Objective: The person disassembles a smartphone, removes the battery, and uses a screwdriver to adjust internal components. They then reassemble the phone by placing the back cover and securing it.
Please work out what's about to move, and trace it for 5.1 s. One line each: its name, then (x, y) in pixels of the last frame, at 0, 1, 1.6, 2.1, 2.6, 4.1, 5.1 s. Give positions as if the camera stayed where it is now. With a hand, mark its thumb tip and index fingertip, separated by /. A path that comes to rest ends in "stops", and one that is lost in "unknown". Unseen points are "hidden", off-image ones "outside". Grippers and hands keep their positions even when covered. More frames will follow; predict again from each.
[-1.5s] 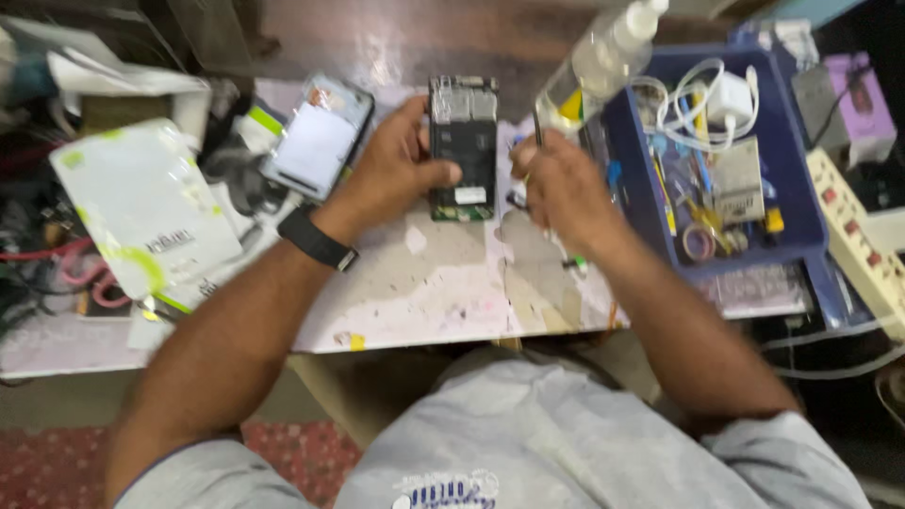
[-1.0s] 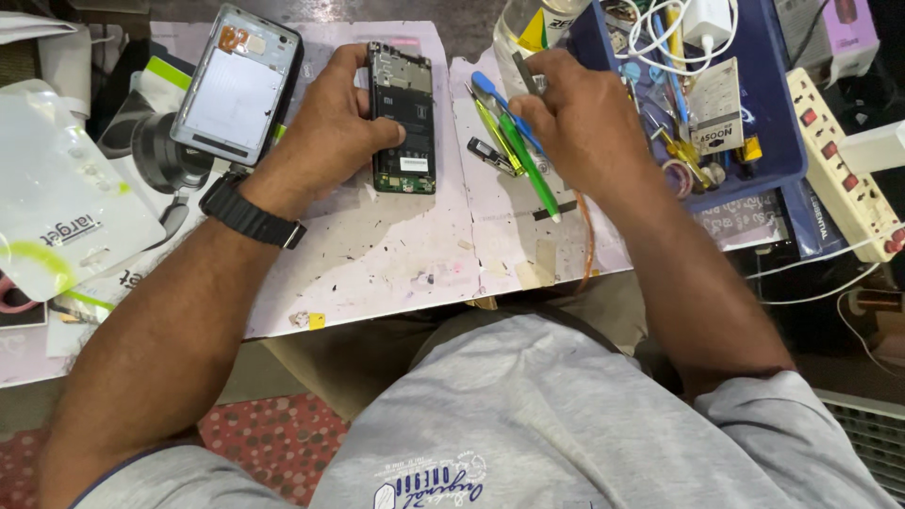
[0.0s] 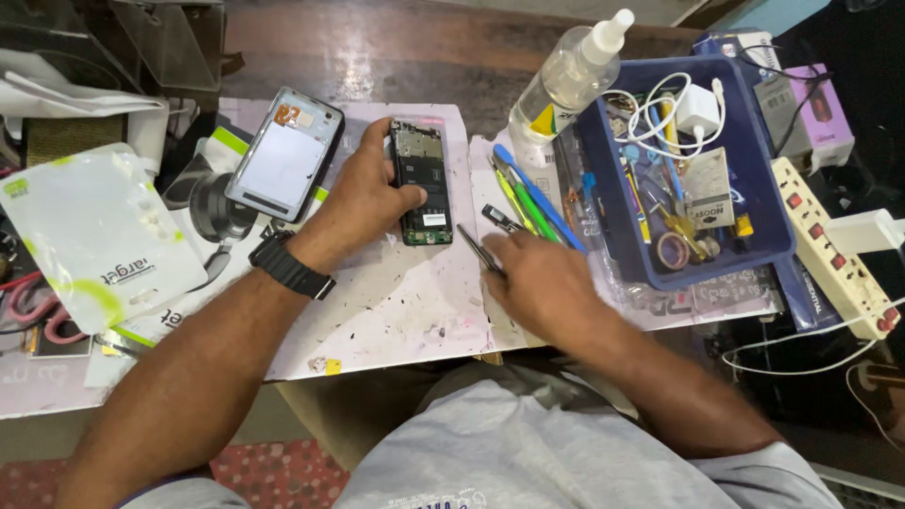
opened black smartphone: (421, 181) (420, 185) (416, 202) (425, 200) stops
dark metal tweezers: (484, 254) (504, 220) stops
small black speaker module: (502, 221) (498, 224) (492, 245) (475, 239) (461, 259) (471, 235) (472, 239)
left hand: (419, 194)/(394, 117) (417, 201)/(429, 164) (415, 222)/(427, 185) (423, 225)/(433, 203) stops
right hand: (491, 271)/(492, 242) (511, 237)/(497, 216) (497, 273)/(503, 266) (489, 264)/(471, 243) (483, 258)/(484, 251) (486, 262)/(483, 248) (481, 266)/(480, 212)

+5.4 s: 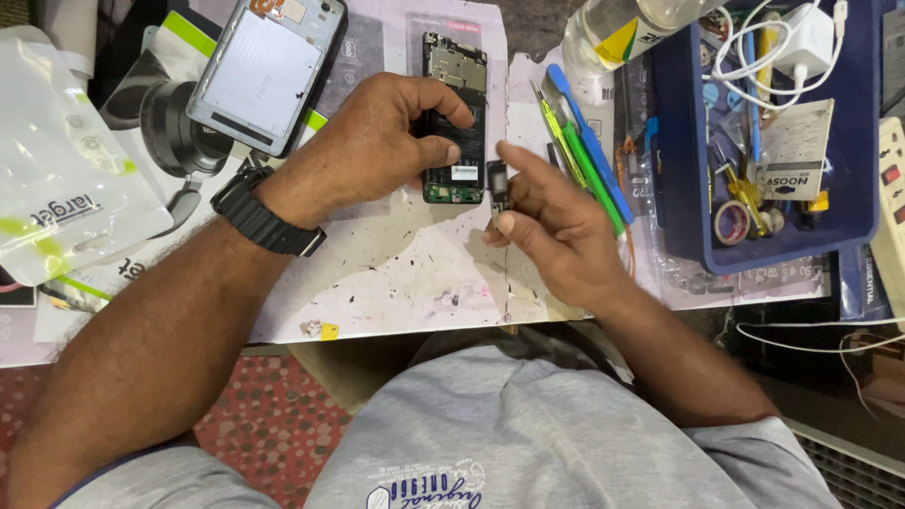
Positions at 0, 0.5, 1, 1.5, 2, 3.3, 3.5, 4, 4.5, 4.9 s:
opened black smartphone: (454, 119) (466, 122) (463, 119) (464, 118) (466, 116) (477, 94) (483, 93) (482, 92) (485, 88) (488, 86)
small black speaker module: (498, 191) (472, 192) (480, 189) (485, 188) (484, 187) (487, 184) (487, 184) (495, 183) stops
left hand: (456, 151)/(464, 126) (457, 157)/(477, 122) (451, 150)/(474, 110) (450, 161)/(478, 114) (440, 168)/(480, 115) (458, 181)/(487, 105) (460, 183)/(493, 117) (466, 182)/(494, 105) (473, 183)/(502, 98) (471, 188)/(503, 104)
right hand: (499, 223)/(503, 147) (501, 204)/(486, 190) (497, 208)/(492, 176) (499, 208)/(497, 177) (500, 208)/(497, 176) (506, 196)/(507, 134) (510, 185)/(495, 148) (494, 208)/(491, 147) (506, 197)/(493, 142) (505, 195)/(491, 154)

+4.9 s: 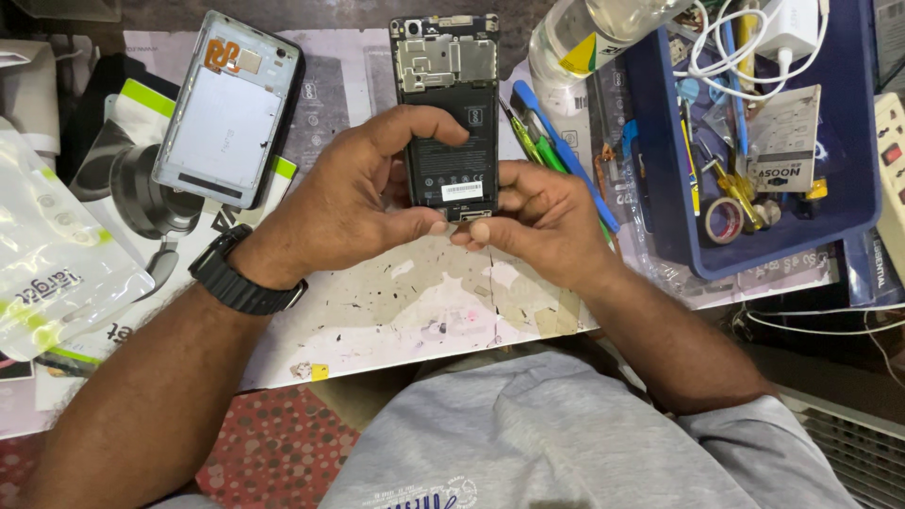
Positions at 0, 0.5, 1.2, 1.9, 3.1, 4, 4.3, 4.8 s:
opened black smartphone: (448, 119) (451, 127) (445, 138) (469, 157) (443, 178) (435, 208) (418, 199) (412, 196)
small black speaker module: (467, 212) (460, 215) (457, 222) (455, 236) (429, 251) (424, 264) (416, 270) (413, 266)
left hand: (442, 223)/(462, 138) (440, 216)/(462, 148) (441, 224)/(457, 142) (459, 200)/(457, 91) (431, 204)/(412, 66) (425, 225)/(426, 147) (407, 275)/(392, 233) (396, 274)/(393, 245)
right hand: (479, 223)/(462, 182) (479, 217)/(471, 200) (477, 218)/(464, 185) (479, 197)/(474, 187) (458, 188)/(458, 168) (447, 234)/(464, 152) (531, 214)/(537, 187) (442, 251)/(426, 224)

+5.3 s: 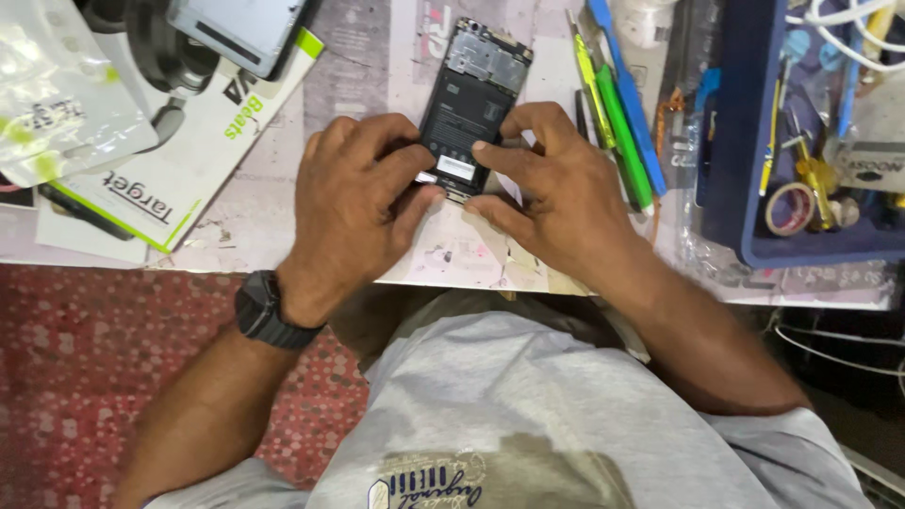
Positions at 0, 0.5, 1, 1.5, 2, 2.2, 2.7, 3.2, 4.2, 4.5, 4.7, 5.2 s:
small black speaker module: (448, 188) (462, 178) (474, 182) stops
yellow-green metal screwdriver: (591, 88) (591, 88) (591, 88) (621, 73) (653, 58) (656, 7) outside outside outside outside (486, 16) (470, 92)
left hand: (438, 195)/(428, 162) (436, 189)/(451, 174) (456, 205)/(474, 176) (474, 233)/(476, 179) (475, 245)/(477, 185) (476, 244)/(482, 189) (482, 260)/(471, 201) (475, 276)/(462, 215) (444, 224)/(414, 229) (386, 170)/(373, 164) (380, 155)/(358, 142) (399, 160)/(378, 136)
right hand: (470, 212)/(478, 154) (532, 165)/(536, 142) (593, 59)/(606, 49) (632, 23)/(642, 18) (665, 44)/(654, 6) (589, 36)/(579, 19) outside outside outside outside (469, 42)/outside (455, 117)/(490, 46)

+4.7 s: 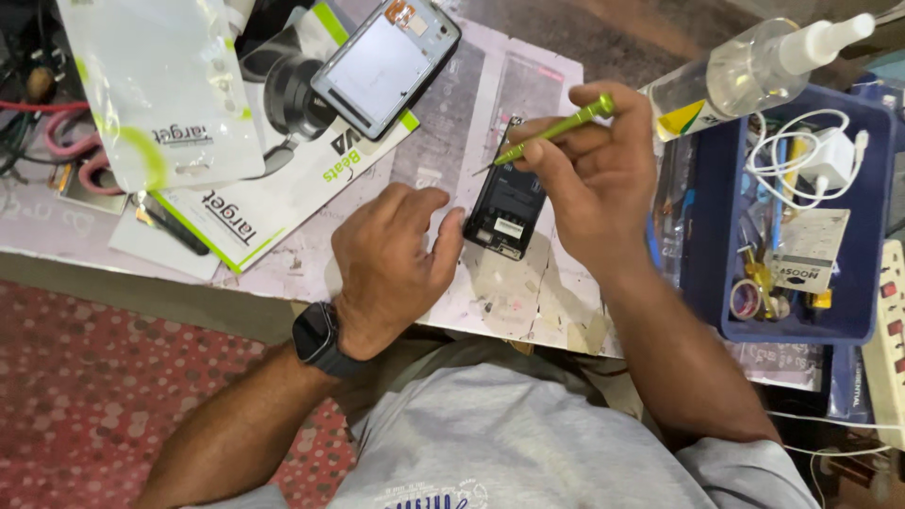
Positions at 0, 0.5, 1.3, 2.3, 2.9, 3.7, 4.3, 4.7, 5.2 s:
yellow-green metal screwdriver: (547, 133) (532, 178) (539, 192) (542, 193) (594, 220) (591, 248) (585, 251) (585, 252) (580, 259)
left hand: (458, 211)/(444, 200) (465, 218)/(455, 198) (464, 220)/(459, 218) (465, 223)/(456, 221) (490, 265)/(491, 242) (499, 278)/(506, 246) stops
right hand: (536, 146)/(575, 101) (522, 193)/(559, 152) (524, 203)/(568, 166) (525, 201)/(569, 165) (573, 227)/(629, 200) (572, 251)/(619, 225) (565, 254)/(608, 228) (565, 254)/(609, 230) (558, 260)/(597, 231)

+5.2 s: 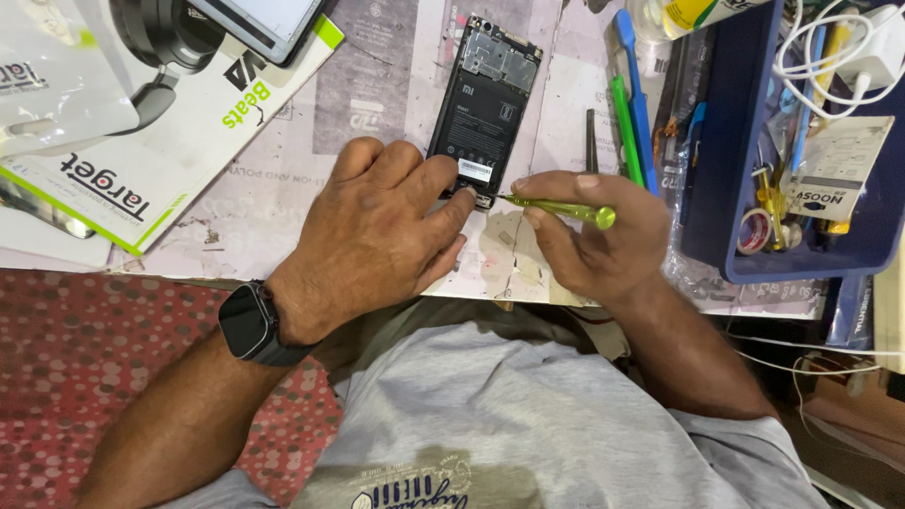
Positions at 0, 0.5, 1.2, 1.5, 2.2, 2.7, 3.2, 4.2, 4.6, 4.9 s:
yellow-green metal screwdriver: (557, 208) (553, 210) (551, 209) (538, 215) (522, 207) (517, 206) (517, 204) (521, 196) (527, 190) (519, 194)
right hand: (533, 207)/(577, 172) (536, 207)/(583, 167) (525, 208)/(575, 164) (513, 230)/(543, 181) (540, 203)/(543, 194) (519, 215)/(535, 191) (525, 215)/(534, 183) (513, 204)/(530, 163) (527, 199)/(541, 156) (526, 199)/(539, 161)

